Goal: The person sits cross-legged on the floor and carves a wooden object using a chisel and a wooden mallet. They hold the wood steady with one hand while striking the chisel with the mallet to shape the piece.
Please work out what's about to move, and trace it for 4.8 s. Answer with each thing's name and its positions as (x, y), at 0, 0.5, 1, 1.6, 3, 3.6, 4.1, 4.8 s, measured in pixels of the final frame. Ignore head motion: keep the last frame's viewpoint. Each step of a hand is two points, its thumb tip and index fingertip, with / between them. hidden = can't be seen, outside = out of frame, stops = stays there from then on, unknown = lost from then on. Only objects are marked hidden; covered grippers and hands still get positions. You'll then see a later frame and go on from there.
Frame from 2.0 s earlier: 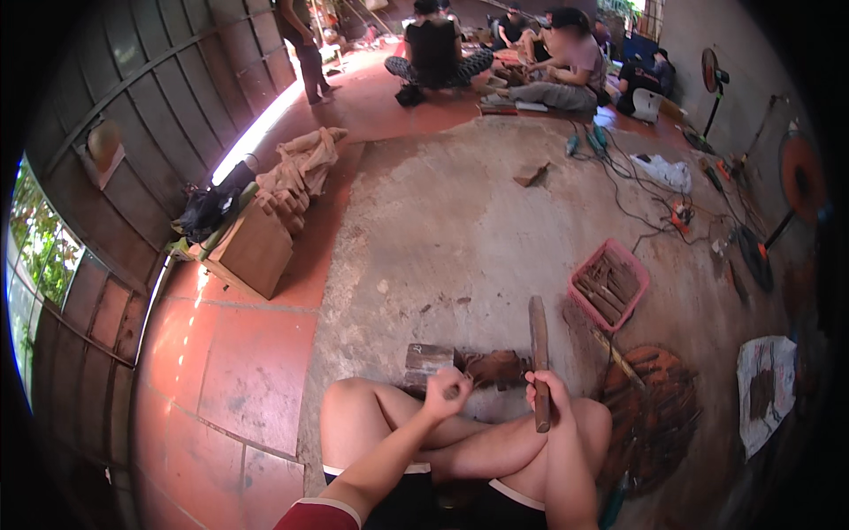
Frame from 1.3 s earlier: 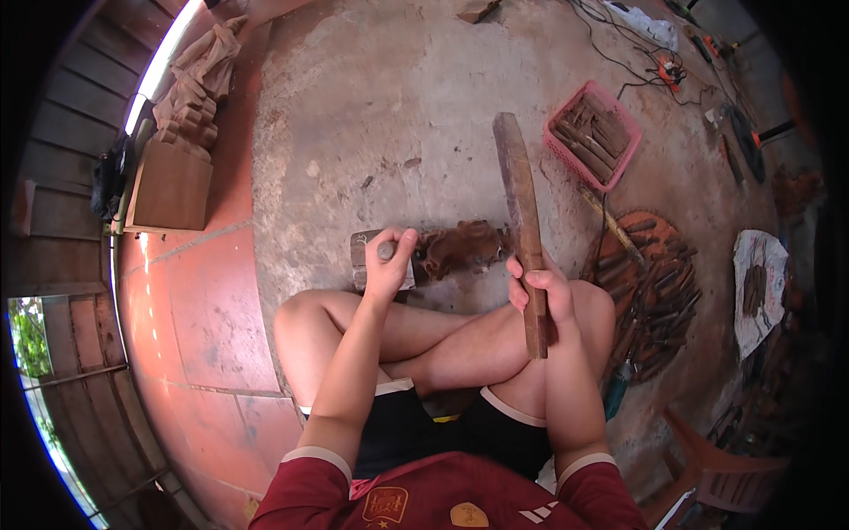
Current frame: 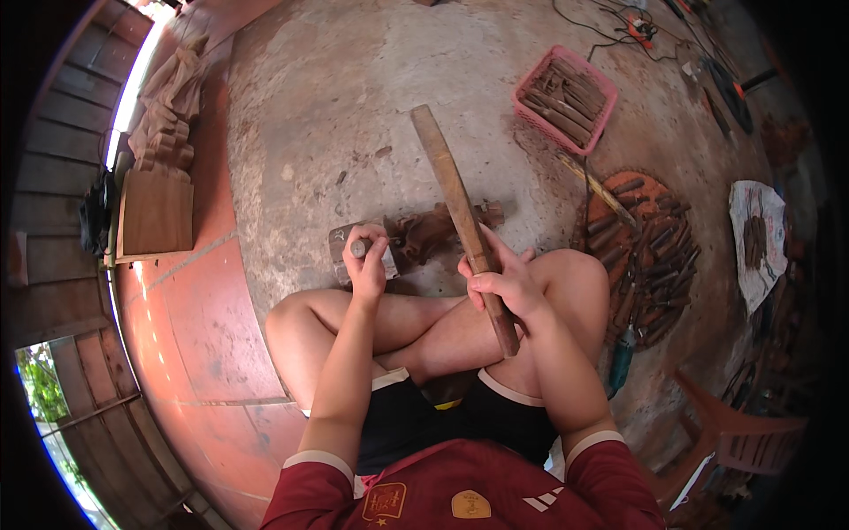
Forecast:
long flat wooden mallet: (466, 225) (451, 234) (440, 237) (441, 236) (395, 260) (467, 229) (412, 245) (375, 277)
wooden-handled chisel: (361, 248) (361, 246) (381, 244) (384, 247) hidden (368, 242) (367, 256) (376, 252)
left hand: (383, 240)/(377, 241) (384, 241)/(379, 242) (402, 245)/(394, 244) (403, 248)/(396, 246) (415, 238)/(406, 244) (388, 225)/(389, 239) (387, 235)/(385, 247) (394, 236)/(394, 248)
right hand: (473, 284)/(465, 221) (465, 296)/(457, 232) (451, 303)/(452, 235) (452, 302)/(452, 236) (438, 332)/(431, 274) (461, 290)/(487, 225) (435, 324)/(449, 259) (433, 349)/(409, 308)

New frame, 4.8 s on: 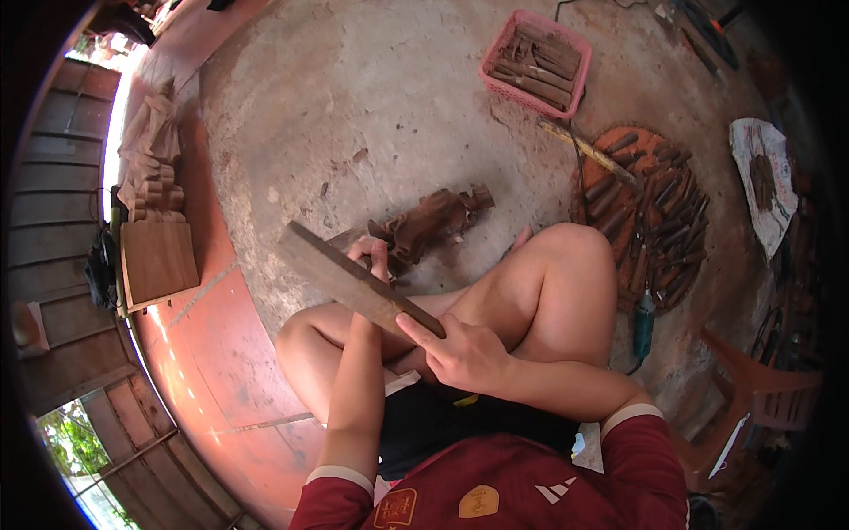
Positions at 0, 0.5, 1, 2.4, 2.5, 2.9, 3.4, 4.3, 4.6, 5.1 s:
long flat wooden mallet: (363, 288) (442, 199) (356, 305) (358, 304) (361, 304) (361, 302) (362, 302) (367, 293) (366, 296) (351, 308)
wooden-handled chisel: (365, 261) (379, 265) (364, 266) (341, 261) (344, 262) (351, 268) (354, 271) stops
left hand: (380, 242)/(382, 253) (396, 243)/(391, 258) (383, 240)/(385, 251) (345, 242)/(357, 253) (352, 243)/(362, 253) (365, 246)/(371, 256) (370, 247)/(374, 257) (364, 250)/(371, 257) (370, 248)/(376, 255) (374, 245)/(379, 255)
right hand: (436, 350)/(401, 314) (463, 292)/(482, 219) (427, 355)/(396, 324) (425, 362)/(392, 328) (426, 361)/(393, 327) (425, 361)/(392, 327) (423, 361)/(391, 324) (428, 357)/(395, 319) (427, 356)/(392, 323) (423, 361)/(388, 332)

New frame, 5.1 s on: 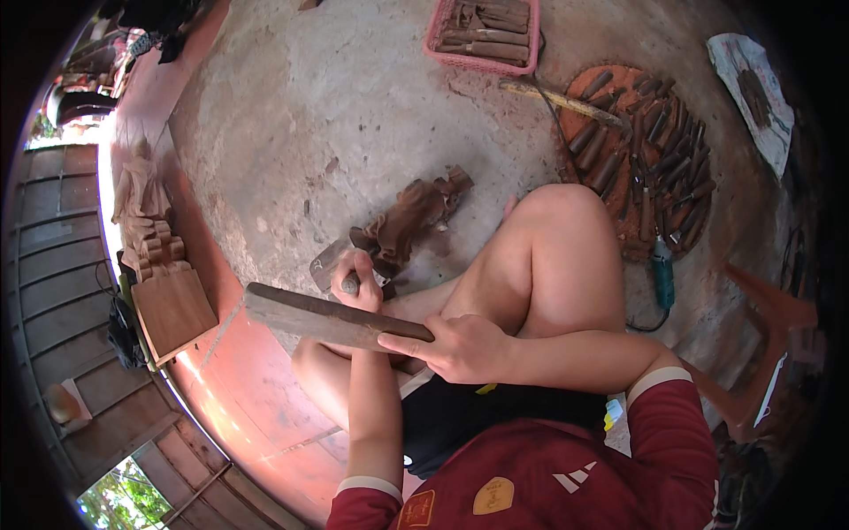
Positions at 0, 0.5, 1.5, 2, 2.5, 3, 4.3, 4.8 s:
long flat wooden mallet: (344, 322) (357, 302) (342, 317) (351, 311) (339, 320) (346, 313) (346, 308) (345, 305)
wooden-handled chisel: (352, 281) (355, 274) (348, 279) (350, 278) (348, 286) (347, 284) (330, 261) (336, 247)
left hand: (359, 253)/(368, 260) (362, 250)/(370, 260) (357, 253)/(364, 259) (356, 251)/(366, 261) (353, 256)/(363, 261) (354, 257)/(364, 264) (345, 240)/(344, 242) (350, 237)/(349, 237)

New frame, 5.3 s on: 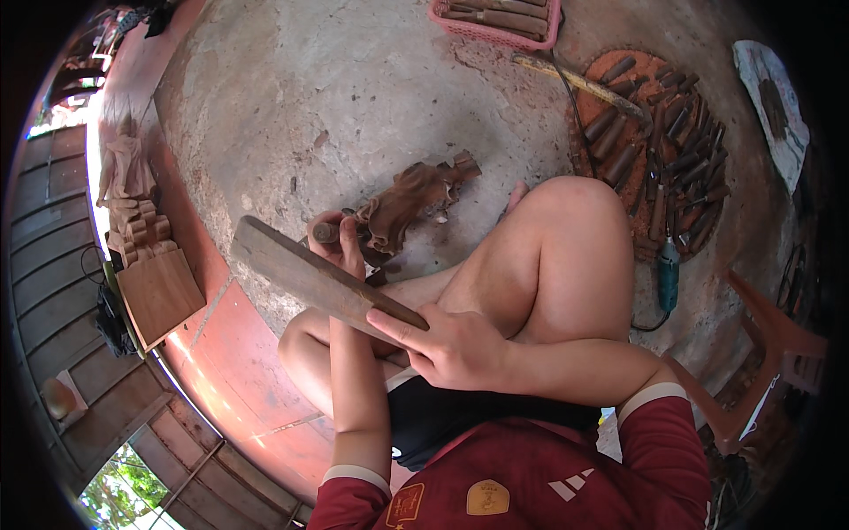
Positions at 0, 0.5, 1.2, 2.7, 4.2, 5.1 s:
long flat wooden mallet: (334, 288) (358, 229) (391, 226) (404, 221) (357, 263) (350, 288)
wooden-handled chisel: (328, 232) (321, 235) (324, 233) (322, 234) hidden (346, 250)
left hand: (346, 219)/(337, 213) (348, 222)/(333, 213) (343, 225)/(339, 219) (339, 225)/(332, 222) (384, 225)/(371, 215) (370, 237)/(356, 230)
right hand: (414, 350)/(371, 313) (421, 313)/(394, 239) (431, 295)/(413, 211) (431, 290)/(422, 207) (441, 318)/(404, 275) (434, 340)/(387, 312)

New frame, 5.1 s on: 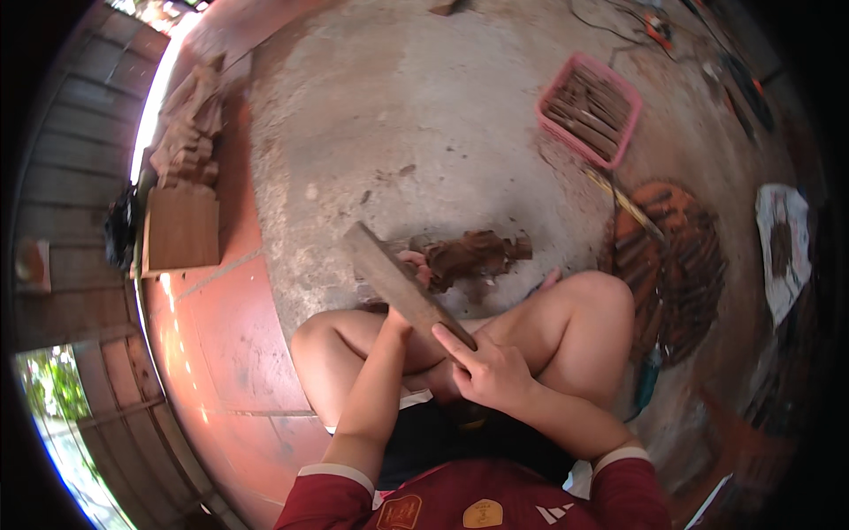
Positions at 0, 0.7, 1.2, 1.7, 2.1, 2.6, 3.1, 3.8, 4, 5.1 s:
long flat wooden mallet: (414, 298) (396, 311) (461, 245) (495, 251) (489, 256) (484, 265) (430, 258) (393, 292) (396, 288) (413, 280)
wooden-handled chisel: (409, 268) (408, 274) (385, 258) (405, 251) (411, 246) (406, 240) (404, 245) (403, 252) stops
left hand: (434, 266)/(424, 255) (428, 270)/(419, 267) (404, 251)/(397, 249) (426, 249)/(419, 246) (432, 245)/(426, 244) (427, 241)/(421, 240) (428, 250)/(421, 242) (424, 252)/(418, 249) stops
right hand: (464, 367)/(442, 328) (451, 377)/(429, 345) (469, 342)/(483, 283) (489, 318)/(511, 255) (484, 322)/(505, 259) (479, 325)/(498, 260) (456, 341)/(453, 285) (438, 373)/(431, 329) (440, 369)/(433, 324) (448, 363)/(439, 318)

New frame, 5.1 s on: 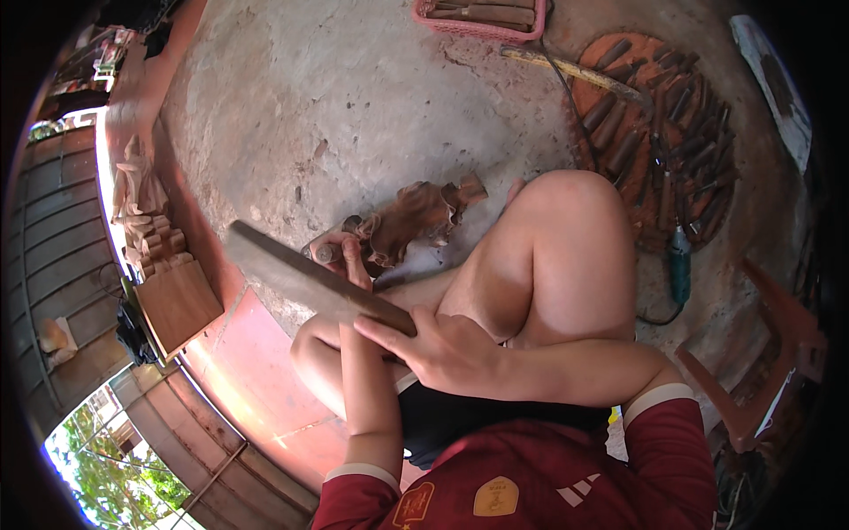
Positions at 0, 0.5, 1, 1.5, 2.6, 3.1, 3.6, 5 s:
long flat wooden mallet: (325, 288) (367, 193) (415, 177) (405, 189) (371, 243) (321, 287) (325, 290) (333, 291)
wooden-handled chisel: (332, 252) (310, 267) (307, 271) (325, 273) (332, 269) stops
left hand: (349, 237)/(344, 240) (323, 254)/(314, 251) (313, 263)/(305, 258) (343, 247)/(333, 265) (345, 239)/(342, 255) (344, 240)/(342, 256) (342, 244)/(342, 254) (342, 234)/(345, 252)
right hand: (408, 349)/(363, 316) (410, 278)/(397, 204) (414, 235)/(421, 154) (403, 246)/(411, 163) (410, 313)/(388, 235) (404, 358)/(358, 314) (411, 356)/(364, 322) (418, 355)/(372, 321)

